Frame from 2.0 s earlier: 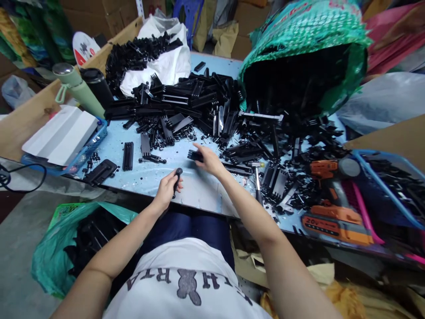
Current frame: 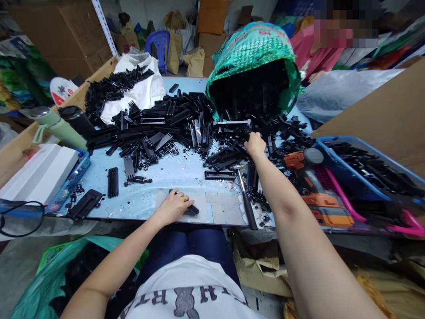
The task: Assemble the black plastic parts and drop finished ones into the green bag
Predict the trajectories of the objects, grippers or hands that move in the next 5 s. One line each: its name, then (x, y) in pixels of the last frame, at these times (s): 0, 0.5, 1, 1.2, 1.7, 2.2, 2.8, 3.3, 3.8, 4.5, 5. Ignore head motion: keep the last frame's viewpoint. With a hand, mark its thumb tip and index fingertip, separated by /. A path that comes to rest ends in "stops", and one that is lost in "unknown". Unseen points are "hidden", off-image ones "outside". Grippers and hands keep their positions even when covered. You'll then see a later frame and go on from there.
black plastic channel piece: (188, 208) (179, 202) (174, 200) (174, 200) (171, 204) (176, 200) (182, 201) (182, 201) (183, 202) (183, 200) (188, 201)
black pronged plastic strip: hidden hidden (222, 173) (201, 211) (198, 206) (202, 204) (206, 209) (206, 209) (206, 209) (202, 204) (205, 206)
left hand: (186, 207)/(193, 203) (181, 205)/(184, 200) (183, 204)/(184, 196) (185, 203)/(187, 196) (189, 212)/(186, 200) (192, 200)/(190, 188) (172, 168)/(173, 167) (161, 202)/(164, 197) (167, 205)/(171, 201) (197, 212)/(197, 197) (191, 217)/(190, 199)
right hand: (247, 141)/(249, 136) (242, 145)/(252, 144) (221, 180)/(219, 176) (206, 214)/(205, 207) (200, 210)/(204, 205) (203, 209)/(206, 202) (184, 153)/(182, 152) (193, 181)/(195, 181) (199, 198)/(196, 197) (201, 202)/(195, 200) (202, 210)/(209, 201)

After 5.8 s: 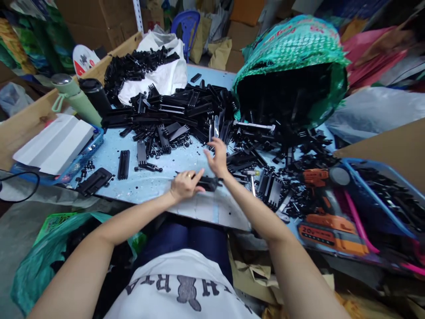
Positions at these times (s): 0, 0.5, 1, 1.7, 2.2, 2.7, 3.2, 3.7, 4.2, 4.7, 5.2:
black plastic channel piece: (203, 182) (190, 163) stops
black pronged plastic strip: (210, 181) (191, 158) stops
black plastic link arm: hidden hidden (150, 154) (191, 192) (195, 193) (189, 194) hidden hidden hidden hidden (184, 203)
black plastic channel piece: hidden (223, 132) (194, 200) (211, 199) (208, 197) (200, 195) (198, 192) (183, 195) (188, 195) (186, 196) (194, 195)
black pronged plastic strip: (255, 125) (255, 125) (255, 125) (255, 125) (255, 125) (255, 125) (253, 125) (226, 190) (213, 209) (213, 205) (215, 209)
left hand: (206, 191)/(204, 171) (131, 136)/(124, 130) (152, 153)/(153, 145) (196, 193)/(201, 184) (197, 190)/(203, 179) (192, 194)/(195, 177) (190, 194)/(200, 190) (212, 192)/(212, 185) (209, 210)/(206, 194) (204, 210)/(201, 197) (190, 145)/(193, 144)
right hand: (208, 150)/(208, 145) (221, 139)/(230, 131) (197, 207)/(194, 194) (208, 194)/(203, 180) (206, 198)/(205, 180) (223, 151)/(225, 140) (257, 128)/(255, 127) (225, 196)/(219, 198) (213, 213)/(217, 209) (212, 208)/(216, 204) (217, 208)/(218, 203)

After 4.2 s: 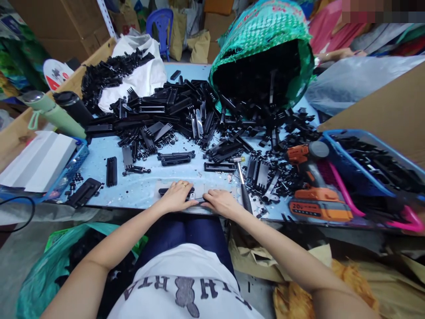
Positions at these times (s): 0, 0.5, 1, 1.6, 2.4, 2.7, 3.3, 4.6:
black plastic channel piece: (175, 191) (174, 192) (182, 190) (182, 190) (183, 191) (184, 191) (183, 189) (190, 190)
black pronged plastic strip: (201, 200) (199, 196) (202, 200) (208, 200) (208, 200) (208, 200) (200, 194) (196, 188)
left hand: (197, 202)/(194, 187) (193, 203)/(189, 191) (174, 142)/(177, 141) (161, 175)/(165, 174) (165, 187)/(172, 183) (167, 189)/(173, 185) (195, 206)/(195, 185) (190, 207)/(190, 182)
right hand: (202, 204)/(207, 200) (200, 200)/(204, 195) (205, 199)/(207, 194) (199, 148)/(199, 151) (196, 182)/(197, 179) (199, 190)/(199, 190) (197, 196)/(193, 189) (183, 164)/(183, 155)

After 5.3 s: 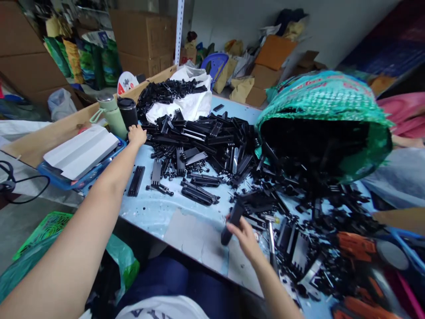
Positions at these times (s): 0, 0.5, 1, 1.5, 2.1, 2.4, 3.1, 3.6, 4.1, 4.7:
black plastic channel piece: (232, 223) (232, 240) (232, 255) (225, 243) (214, 250) (221, 248) (226, 242) (222, 240) (225, 236) (220, 238)
black plastic link arm: hidden hidden (145, 168) (185, 205) (192, 230) (205, 233) (211, 232) hidden hidden (211, 246)
left hand: (145, 131)/(138, 128) (155, 141)/(146, 143) (138, 166)/(144, 159) (187, 208)/(189, 200) (196, 236)/(199, 225) (210, 238)/(213, 225) (212, 237)/(220, 230) (212, 236)/(220, 221) (217, 232)/(226, 218) (203, 229)/(203, 211)

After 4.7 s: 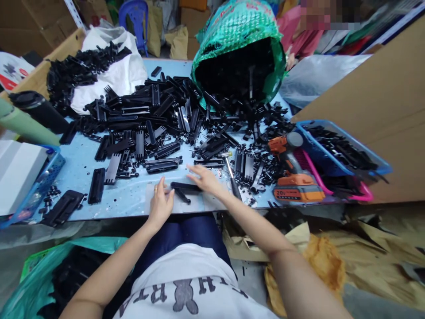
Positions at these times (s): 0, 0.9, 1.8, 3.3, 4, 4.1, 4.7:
black plastic channel piece: (187, 187) (176, 189) (170, 192) (183, 187) stops
black pronged plastic strip: hidden (211, 165) (195, 195) (211, 194) (211, 194) (200, 195) (201, 193)
left hand: (171, 187)/(166, 173) (180, 192)/(185, 185) (192, 204)/(185, 191) (169, 184)/(166, 185) (185, 195)/(185, 182) (195, 202)/(193, 185) (198, 201)/(195, 187)
right hand: (191, 171)/(187, 161) (218, 172)/(215, 166) (200, 198)/(203, 194) (221, 167)/(220, 165) (197, 186)/(196, 187) (196, 188)/(196, 187) (204, 199)/(196, 189)

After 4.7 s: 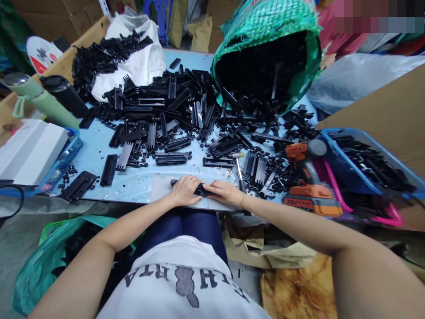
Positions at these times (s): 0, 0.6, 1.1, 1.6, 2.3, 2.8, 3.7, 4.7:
black plastic channel piece: (191, 185) (203, 252) (181, 186) (179, 161) (172, 165) stops
black pronged plastic strip: (207, 191) (219, 254) (186, 183) hidden hidden hidden hidden hidden
black plastic channel piece: hidden hidden hidden (169, 125) (184, 145) (179, 174) (191, 177) (191, 190)
black plastic link arm: hidden hidden hidden hidden hidden (143, 152) (179, 182) hidden
left hand: (203, 199)/(201, 185) (186, 219)/(184, 222) (180, 205)/(180, 179) (178, 169)/(183, 162) (106, 127)/(111, 125) (143, 154)/(143, 150) (183, 185)/(185, 172) (180, 192)/(187, 179)
right hand: (210, 197)/(203, 187) (210, 226)/(208, 215) (174, 169)/(168, 164) (166, 133)/(170, 128) (178, 132)/(177, 139) (182, 172)/(180, 165) (192, 183)/(187, 167) (224, 144)/(224, 138)

